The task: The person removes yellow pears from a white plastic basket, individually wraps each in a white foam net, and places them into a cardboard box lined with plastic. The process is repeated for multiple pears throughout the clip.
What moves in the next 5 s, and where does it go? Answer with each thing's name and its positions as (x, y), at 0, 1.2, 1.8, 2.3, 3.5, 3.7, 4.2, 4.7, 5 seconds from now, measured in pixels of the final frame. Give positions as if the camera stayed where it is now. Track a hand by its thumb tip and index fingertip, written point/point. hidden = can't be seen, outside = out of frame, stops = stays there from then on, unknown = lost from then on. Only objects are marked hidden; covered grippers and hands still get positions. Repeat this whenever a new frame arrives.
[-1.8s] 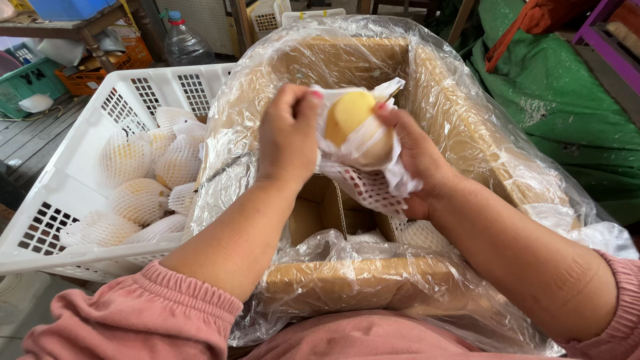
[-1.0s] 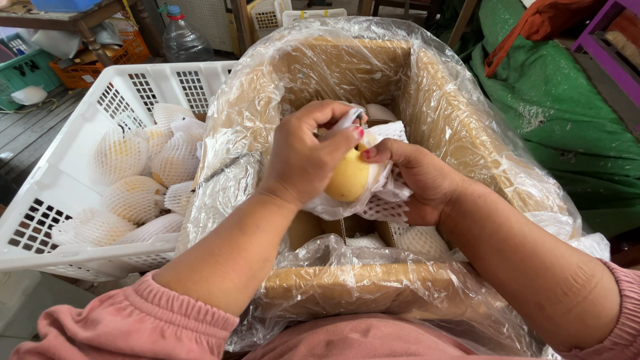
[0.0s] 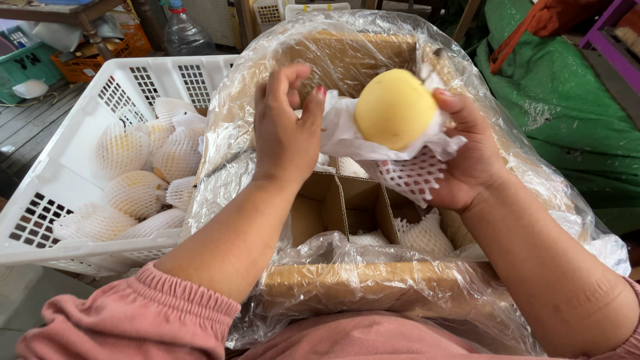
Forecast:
yellow pear: (395, 109) (306, 101) (292, 100) (309, 94) (423, 91) (444, 101) (364, 139) (392, 136) (387, 114)
white tissue paper: (365, 135) (358, 127) (370, 122) (377, 129) (357, 125) (360, 130) (324, 152) (377, 168) (369, 166)
white foam net sleeve: (412, 175) (409, 149) (416, 161) (413, 162) (420, 188) (427, 204) (399, 119) (388, 117) (384, 108)
left hand: (320, 90)/(306, 70) (266, 65)/(307, 79) (244, 89)/(307, 89) (317, 92)/(288, 73) (312, 101)/(324, 105) (379, 141)/(406, 155) (323, 95)/(304, 90) (377, 141)/(371, 123) (356, 137)/(352, 112)
right hand: (441, 90)/(385, 101) (385, 133)/(375, 134) (424, 113)/(394, 114) (416, 113)/(390, 113) (494, 70)/(384, 84) (532, 89)/(397, 89) (399, 147)/(359, 135) (375, 156)/(402, 93) (378, 151)/(412, 65)

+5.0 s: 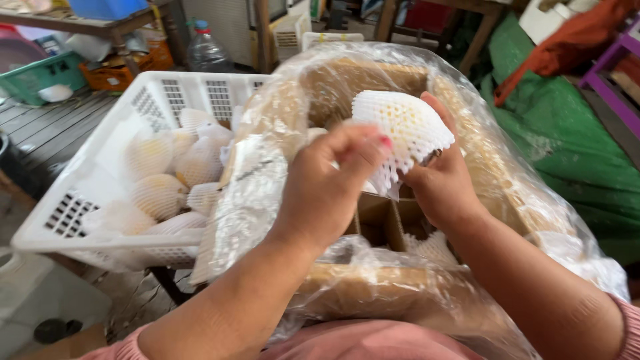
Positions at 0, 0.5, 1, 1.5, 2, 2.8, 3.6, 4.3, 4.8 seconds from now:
yellow pear: (403, 135) (93, 192) (1, 199) hidden hidden hidden hidden hidden hidden
white tissue paper: (385, 180) (98, 202) (2, 206) hidden hidden hidden hidden hidden hidden
white foam net sleeve: (400, 130) (77, 178) outside hidden hidden hidden hidden hidden hidden
yellow pear: hidden hidden hidden hidden hidden hidden hidden (364, 136) (370, 152)
white tissue paper: hidden hidden hidden hidden hidden hidden hidden (364, 136) (370, 154)
white foam net sleeve: hidden hidden hidden hidden hidden hidden (332, 181) (364, 136) (371, 147)
left hand: (381, 151)/(375, 131) (55, 172)/(53, 158) outside (45, 121)/(60, 120) (110, 135)/(128, 127) (374, 148)/(374, 150) (328, 196)/(325, 183) (359, 126)/(365, 123) (346, 125)/(350, 128)
right hand: (394, 167)/(425, 95) (105, 237)/(61, 122) (34, 316)/outside (84, 319)/(49, 267) (113, 335)/(107, 305) (357, 217)/(354, 218) (353, 261)/(342, 254) (393, 105)/(370, 120) (374, 140)/(367, 136)

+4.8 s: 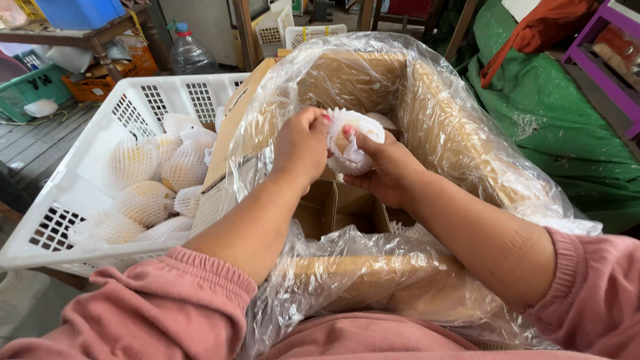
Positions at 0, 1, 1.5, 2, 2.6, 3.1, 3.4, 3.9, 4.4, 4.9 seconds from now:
yellow pear: (352, 143) (341, 144) (387, 103) (417, 93) (330, 113) (371, 136) (378, 132) (397, 124) (355, 150) (368, 129)
white tissue paper: (352, 145) (341, 144) (387, 105) (415, 96) (310, 106) (354, 113) (370, 113) (383, 108) (348, 179) (351, 158)
white foam net sleeve: (353, 138) (336, 139) (361, 166) (394, 157) (387, 156) (375, 186) (381, 187) (390, 178) (386, 196) (389, 195)
left hand: (326, 118)/(332, 120) (311, 99)/(313, 101) (327, 189)/(332, 184) (355, 169)/(343, 144) (328, 93)/(333, 95) (373, 131)/(350, 130) (383, 151)/(369, 112) (362, 129)/(349, 146) (349, 124)/(345, 111) (314, 123)/(306, 108)
right hand: (354, 131)/(349, 128) (346, 142)/(337, 145) (428, 75)/(356, 97) (451, 77)/(400, 89) (412, 87)/(366, 119) (392, 104)/(355, 123) (405, 108)/(360, 122) (436, 103)/(382, 117) (377, 116)/(341, 139) (397, 101)/(358, 124)

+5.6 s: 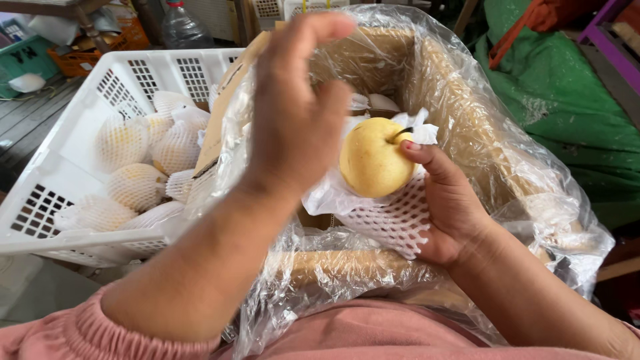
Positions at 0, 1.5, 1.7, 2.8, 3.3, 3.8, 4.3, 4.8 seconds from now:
yellow pear: (378, 157) (288, 128) (281, 125) (356, 150) (397, 155) (407, 161) (403, 173) (408, 170)
white tissue paper: (345, 185) (386, 154) (392, 146) (409, 138) (405, 158) (395, 117) (378, 116) (356, 118)
white foam net sleeve: (392, 215) (409, 207) (408, 195) (391, 219) (410, 223) (408, 222) (411, 230) (412, 230)
left hand: (325, 93)/(339, 48) (239, 123)/(305, 113) (225, 110)/(303, 108) (376, 170)/(346, 110) (411, 196)/(371, 111) (412, 218)/(410, 169) (405, 223)/(405, 125) (416, 224)/(393, 157)
right hand: (406, 145)/(364, 151) (445, 141)/(385, 136) (450, 143)/(398, 136) (407, 148)/(359, 159) (449, 121)/(373, 144) (464, 122)/(382, 138) (438, 124)/(373, 144) (445, 125)/(383, 141)

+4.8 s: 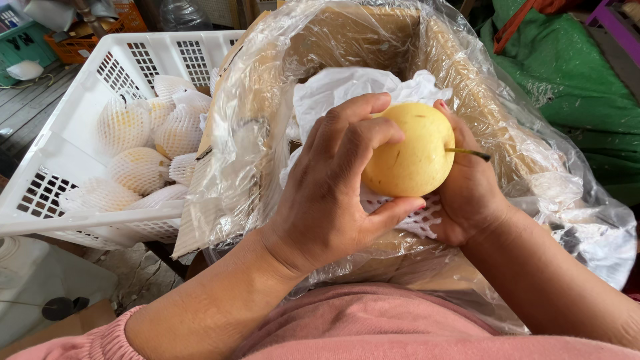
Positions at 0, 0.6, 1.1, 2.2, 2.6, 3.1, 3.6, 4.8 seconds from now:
yellow pear: (408, 150) (413, 139) (416, 135) (412, 140) (405, 143) (373, 119) (275, 87) (372, 122)
white tissue paper: (355, 98) (352, 105) (350, 107) (366, 110) (411, 98) (421, 98) (382, 134) (414, 98)
white foam net sleeve: (410, 213) (414, 208) (415, 205) (407, 206) (402, 205) (406, 179) (419, 174) (400, 191)
left hand: (416, 206)/(394, 134) (420, 196)/(396, 142) (406, 168)/(385, 97) (389, 147)/(392, 93) (380, 146)/(390, 112) (399, 155)/(359, 75) (224, 80)/(297, 82) (382, 173)/(376, 91)
right hand: (446, 106)/(383, 122) (443, 108)/(392, 106) (442, 113)/(384, 122) (429, 119)/(377, 127) (442, 106)/(381, 118) (431, 114)/(387, 121) (443, 115)/(399, 108) (405, 156)/(374, 138)

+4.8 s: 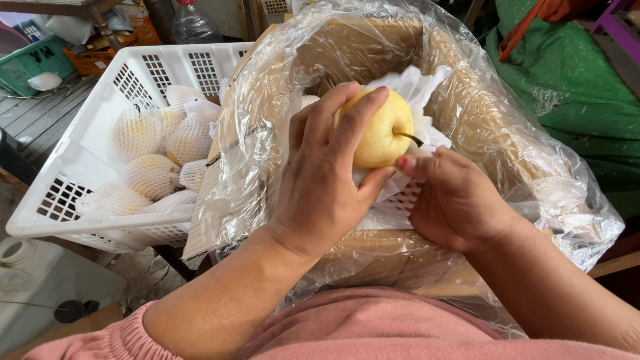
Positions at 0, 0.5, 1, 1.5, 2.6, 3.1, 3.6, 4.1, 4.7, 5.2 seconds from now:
yellow pear: (374, 128) (409, 135) (464, 109) (420, 119) outside outside hidden hidden hidden hidden
white tissue paper: (415, 105) (371, 157) (364, 134) (329, 138) outside outside hidden hidden hidden hidden
white foam net sleeve: (403, 195) (427, 199) hidden hidden outside outside hidden hidden hidden hidden
left hand: (385, 178)/(378, 99) (352, 134)/(330, 78) (355, 142)/(374, 143) (404, 147)/(401, 141) outside outside unknown
right hand: (407, 161)/(377, 144) (457, 134)/(387, 120) (554, 126)/(408, 79) (512, 124)/(371, 102) outside outside unknown

